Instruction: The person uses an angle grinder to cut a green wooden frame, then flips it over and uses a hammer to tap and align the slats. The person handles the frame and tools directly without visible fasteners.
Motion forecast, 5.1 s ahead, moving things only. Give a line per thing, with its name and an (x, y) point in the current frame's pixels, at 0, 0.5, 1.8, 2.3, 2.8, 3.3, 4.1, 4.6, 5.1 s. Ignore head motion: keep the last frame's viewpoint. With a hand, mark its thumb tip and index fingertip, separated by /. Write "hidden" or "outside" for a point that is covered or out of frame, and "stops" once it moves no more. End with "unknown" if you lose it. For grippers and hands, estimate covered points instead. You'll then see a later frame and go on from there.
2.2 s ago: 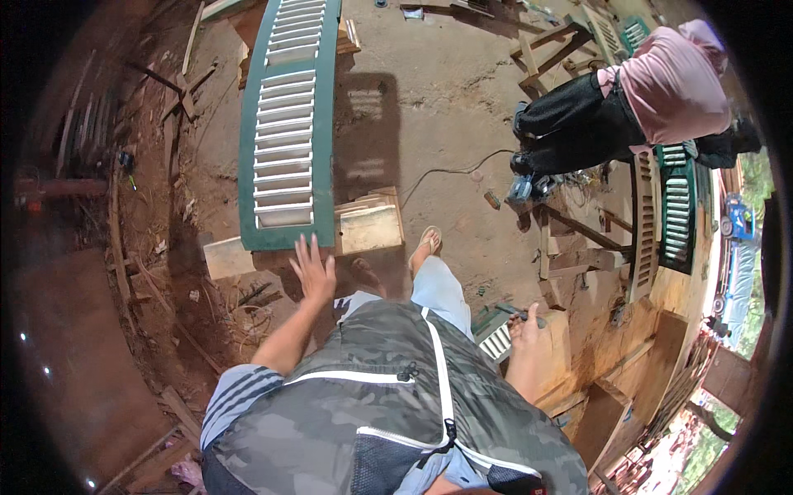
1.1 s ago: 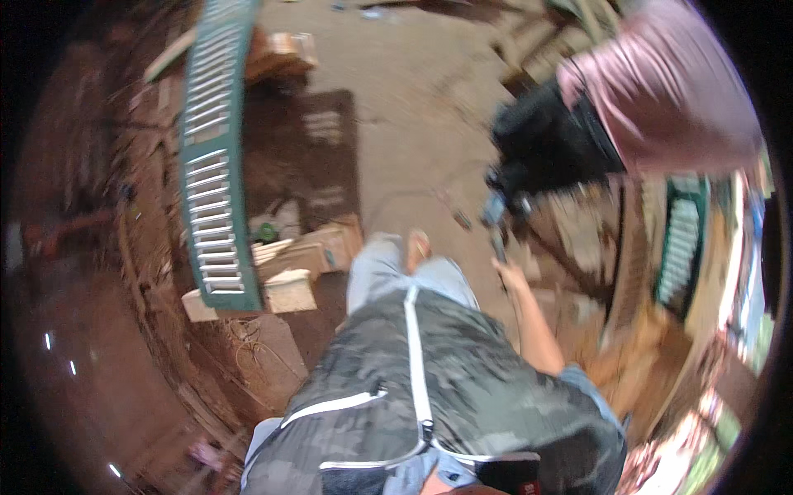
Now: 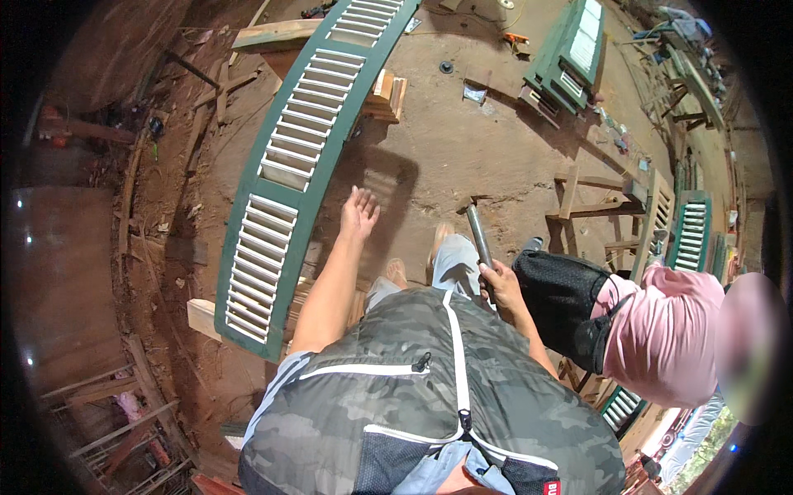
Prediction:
claw hammer with grey metal handle: (478, 235) (463, 180) (436, 264) (450, 260) (448, 262) (450, 265) (352, 94) (328, 83) (334, 82)
dark green metal hinge: hidden hidden (330, 128) (348, 125) (343, 126) (344, 126) (351, 128) stops
left hand: (353, 186)/(363, 188) (325, 154)/(341, 162) (281, 157)/(275, 137) (290, 132)/(281, 132) (288, 136)/(278, 124) (290, 138)/(281, 121) (277, 153)/(260, 146) (270, 163)/(257, 163) (271, 159)/(259, 159)
right hand: (481, 264)/(480, 269) (469, 199)/(469, 205) (432, 275)/(433, 283) (448, 276)/(448, 281) (447, 280)/(449, 284) (449, 284)/(448, 286) (372, 116)/(385, 115) (349, 107)/(360, 95) (343, 107)/(363, 101)

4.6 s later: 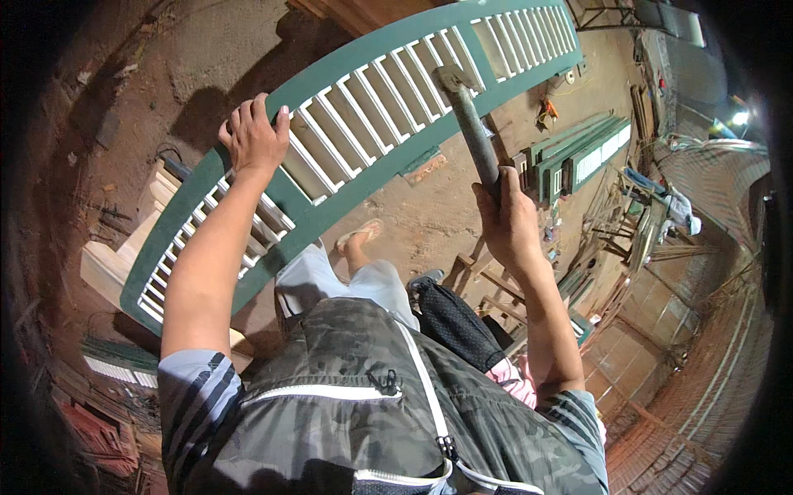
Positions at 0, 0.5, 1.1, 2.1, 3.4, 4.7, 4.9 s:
claw hammer with grey metal handle: (472, 126) (477, 133) (463, 198) (613, 85) (481, 189) (460, 186) (639, 123)
right hand: (475, 193)/(493, 189) (470, 186)/(486, 193) (474, 222)/(484, 230) (505, 180)/(509, 177) (473, 203)/(485, 193) (473, 226)/(480, 219) (576, 183)/(547, 176)

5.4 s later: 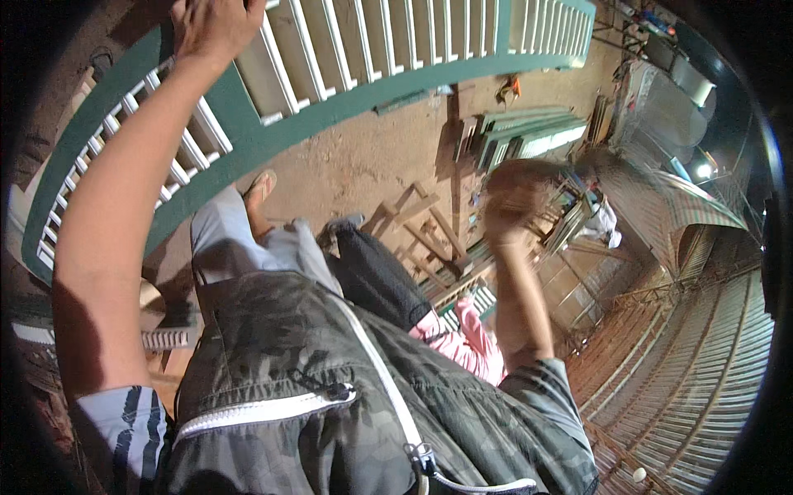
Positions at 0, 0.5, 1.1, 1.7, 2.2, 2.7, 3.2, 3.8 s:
claw hammer with grey metal handle: (572, 171) (430, 135) (647, 140) (452, 135) (424, 159) (362, 184) (341, 162) (303, 176)
left hand: outside outside outside outside outside (380, 87)/(385, 42) (437, 82)/(442, 34) (417, 80)/(447, 28)
right hand: (516, 174)/(499, 166) (439, 169)/(445, 176) (575, 172)/(547, 158) (471, 161)/(473, 164) (422, 189)/(425, 199) (351, 189)/(350, 199) (341, 197)/(333, 202) (305, 203)/(299, 205)

